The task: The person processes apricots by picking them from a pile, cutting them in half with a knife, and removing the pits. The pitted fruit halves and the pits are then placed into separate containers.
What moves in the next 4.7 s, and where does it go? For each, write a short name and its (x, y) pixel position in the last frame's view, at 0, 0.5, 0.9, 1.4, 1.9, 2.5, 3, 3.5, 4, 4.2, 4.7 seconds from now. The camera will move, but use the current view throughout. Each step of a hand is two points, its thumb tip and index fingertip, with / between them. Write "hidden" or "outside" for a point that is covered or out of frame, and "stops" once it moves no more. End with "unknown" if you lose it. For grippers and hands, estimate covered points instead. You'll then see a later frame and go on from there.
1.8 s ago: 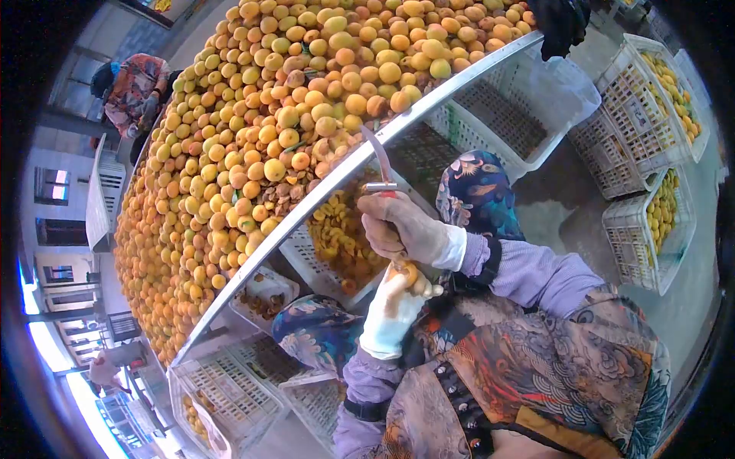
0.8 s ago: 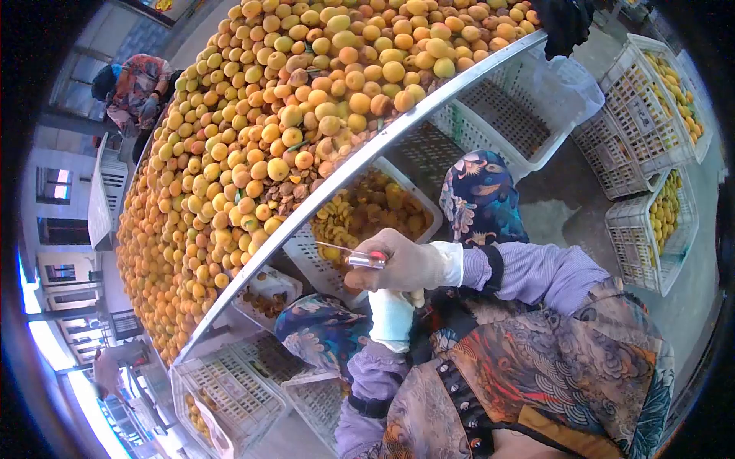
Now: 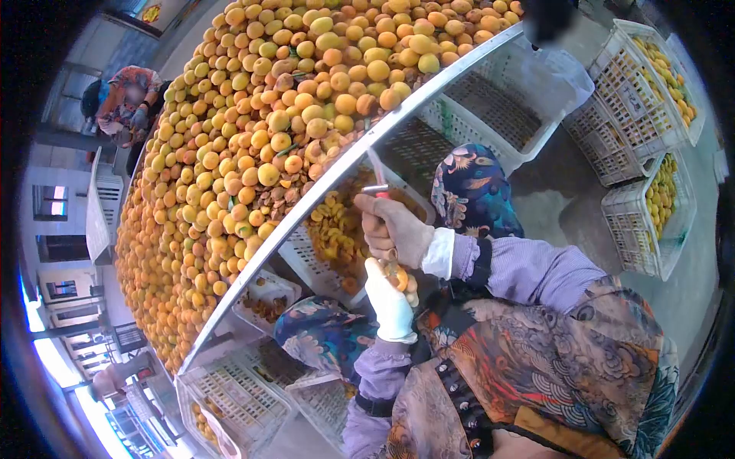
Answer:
red-handled pitting knife: (382, 194) (377, 195) (368, 214) (352, 301) (365, 258) (362, 221) (327, 142) (330, 153) (326, 217) (319, 241) (351, 253)
orange apricot half: (395, 277) (388, 279) (394, 284) (375, 281) (355, 277) (347, 262) hidden hidden hidden hidden hidden
yellow-orange apricot: hidden hidden hidden hidden hidden hidden hidden (213, 247) (212, 252) (257, 256) (308, 260)
left hand: (368, 261)/(398, 270) (353, 265)/(389, 267) (361, 266)/(396, 270) (388, 282)/(393, 267) (323, 268)/(352, 254) (319, 258)/(349, 245) (343, 246)/(335, 235) (219, 252)/(201, 251) (215, 260)/(210, 252) (245, 273)/(250, 249) (291, 277)/(305, 240)
right hand: (360, 200)/(382, 223) (354, 199)/(366, 227) (346, 226)/(364, 250) (341, 325)/(356, 316) (356, 280)/(354, 269) (342, 242)/(349, 242) (306, 160)/(315, 156) (311, 170)/(316, 167) (320, 227)/(325, 228) (318, 253)/(324, 259) (350, 266)/(361, 272)

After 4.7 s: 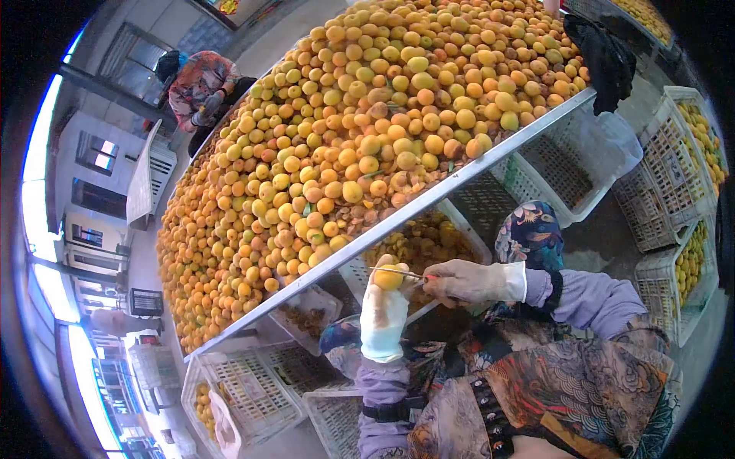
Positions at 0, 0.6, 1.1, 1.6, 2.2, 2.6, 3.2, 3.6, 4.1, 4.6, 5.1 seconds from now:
red-handled pitting knife: (427, 278) (432, 286) (421, 284) (426, 290) (432, 278) (431, 281) (440, 292) (433, 265) (433, 260) (430, 232) (447, 237)
yellow-orange apricot: (388, 277) (394, 285) (400, 275) (411, 276) (406, 267) (413, 267) (408, 274) (423, 288) (388, 285) (410, 294) (434, 294)
left hand: (371, 288)/(387, 259) (373, 298)/(391, 263) (395, 283)/(405, 260) (407, 277)/(412, 259) (400, 271)/(412, 255) (401, 266)/(422, 261) (393, 278)/(412, 259) (436, 292)/(416, 270) (369, 290)/(389, 270) (385, 288)/(411, 278) (450, 301)/(436, 285)
right hand: (425, 288)/(432, 296) (430, 294)/(430, 306) (428, 287)/(429, 307) (431, 287)/(433, 307) (428, 282)/(438, 303) (426, 282)/(433, 305) (436, 291)/(440, 316) (421, 278)/(428, 274) (422, 274)/(421, 267) (413, 245)/(414, 249) (414, 250)/(423, 261)

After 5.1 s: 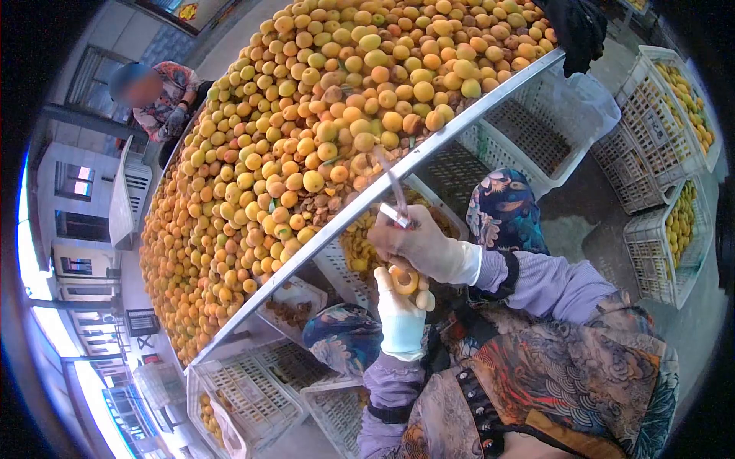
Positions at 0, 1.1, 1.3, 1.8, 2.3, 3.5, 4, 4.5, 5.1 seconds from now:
red-handled pitting knife: (403, 218) (405, 160) (396, 139) (422, 127) (418, 131) (399, 157) (382, 173) (383, 249) (390, 272)
yellow-orange apricot: (403, 279) (389, 234) (370, 221) hidden hidden hidden hidden hidden hidden
yellow apricot: (312, 181) (312, 181) (312, 181) (312, 181) hidden (314, 179) (303, 191) (353, 254) (362, 266)
left hand: (420, 285)/(405, 269) (403, 245)/(387, 222) (368, 213)/(370, 205) (314, 175)/(321, 179) (310, 175)/(309, 172) (317, 192)/(299, 176) (309, 195)/(294, 181) (360, 264)/(338, 237) (362, 279)/(351, 254)
right hand: (368, 237)/(381, 247) (382, 159)/(388, 178) (374, 131)/(379, 155) (400, 121)/(399, 134) (395, 129)/(402, 148) (379, 159)/(384, 173) (366, 179)/(369, 187) (378, 255)/(386, 270) (382, 283)/(397, 291)

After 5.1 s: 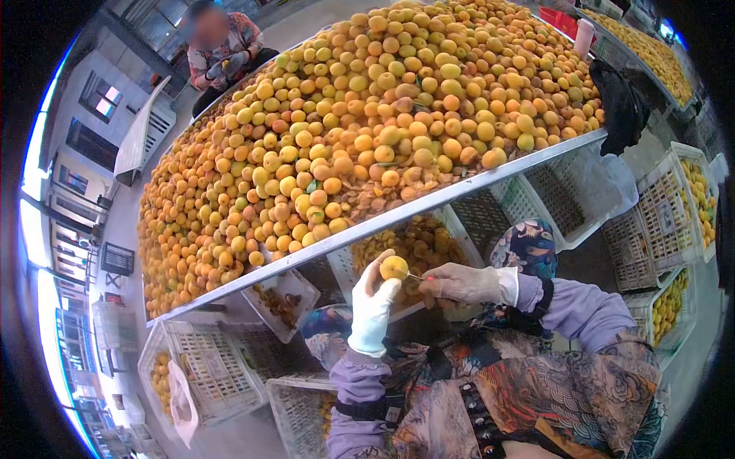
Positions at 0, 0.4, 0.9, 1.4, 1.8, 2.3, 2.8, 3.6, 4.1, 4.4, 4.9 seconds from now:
red-handled pitting knife: (427, 280) (426, 280) (428, 282) (428, 279) (427, 278) (429, 277) (430, 275) (433, 278) (433, 289) (433, 284) (428, 247)
yellow apricot: (394, 270) (401, 267) (408, 267) (406, 266) (407, 265) (411, 264) (413, 262) (422, 263) (417, 267) stops
left hand: (398, 280)/(390, 254) (394, 271)/(401, 257) (399, 269)/(409, 257) (403, 271)/(410, 257) (403, 268)/(409, 252) (412, 265)/(414, 252) (413, 265)/(415, 254) (416, 256)/(428, 256) (401, 258)/(428, 257) (397, 259)/(423, 254) (427, 266)/(411, 253)
right hand: (419, 287)/(426, 300) (421, 283)/(427, 304) (423, 286)/(425, 306) (426, 285)/(430, 308) (423, 283)/(427, 307) (424, 281)/(423, 305) (424, 276)/(432, 302) (430, 273)/(435, 302) (432, 279)/(433, 311) (431, 280)/(435, 311) (417, 248)/(414, 253)

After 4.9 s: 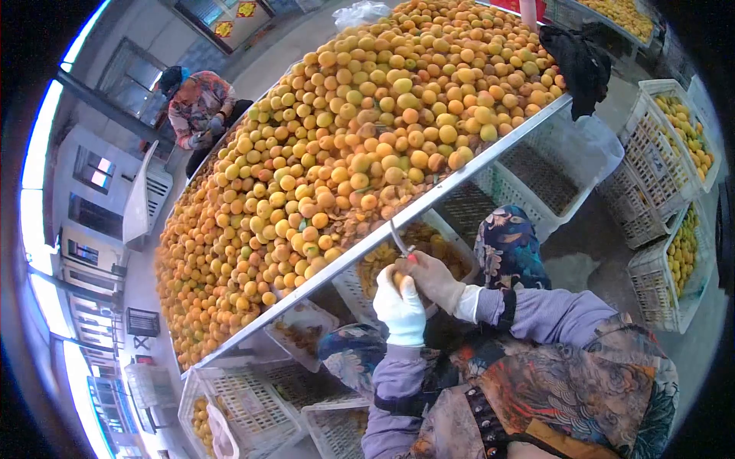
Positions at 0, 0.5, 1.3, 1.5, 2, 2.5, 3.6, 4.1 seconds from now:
red-handled pitting knife: (410, 257) (403, 256) (408, 247) (405, 238) (420, 234) (417, 284) (437, 235) (448, 212)
yellow apricot: (401, 279) (395, 284) (386, 292) (385, 295) (424, 306) (440, 318) (419, 287) (424, 278)
left hand: (407, 275)/(393, 266) (395, 274)/(396, 274) (360, 289)/(393, 277) (357, 293)/(391, 283) (419, 295)/(424, 287) (426, 297)/(451, 308) (399, 282)/(422, 275) (397, 272)/(421, 265)
right hand: (399, 260)/(399, 266) (394, 262)/(399, 264) (400, 253)/(401, 260) (394, 247)/(396, 252) (403, 250)/(420, 274) (402, 316)/(419, 312) (412, 232)/(424, 254) (433, 202)/(447, 229)

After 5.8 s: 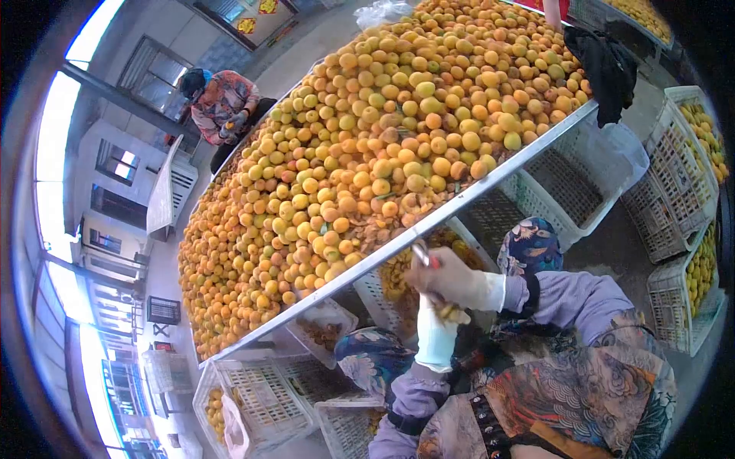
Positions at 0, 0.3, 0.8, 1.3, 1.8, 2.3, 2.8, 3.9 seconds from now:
red-handled pitting knife: (431, 262) (444, 231) (434, 243) (432, 256) (432, 290) (442, 262) (435, 270) (462, 243)
yellow apricot: (446, 308) (446, 300) (451, 311) (458, 319) (467, 327) (462, 320) (458, 324) (451, 307)
left hand: (446, 305)/(444, 288) (449, 299)/(449, 288) (437, 292)/(455, 305) (443, 299)/(459, 306) (471, 317)/(473, 317) (455, 304)/(463, 301) (437, 305)/(459, 310) (445, 300)/(449, 296)
right hand: (406, 278)/(414, 285) (423, 238)/(432, 256) (417, 253)/(437, 273) (413, 270)/(430, 285) (413, 305)/(427, 314) (417, 272)/(435, 288) (419, 285)/(430, 297) (448, 243)/(451, 259)

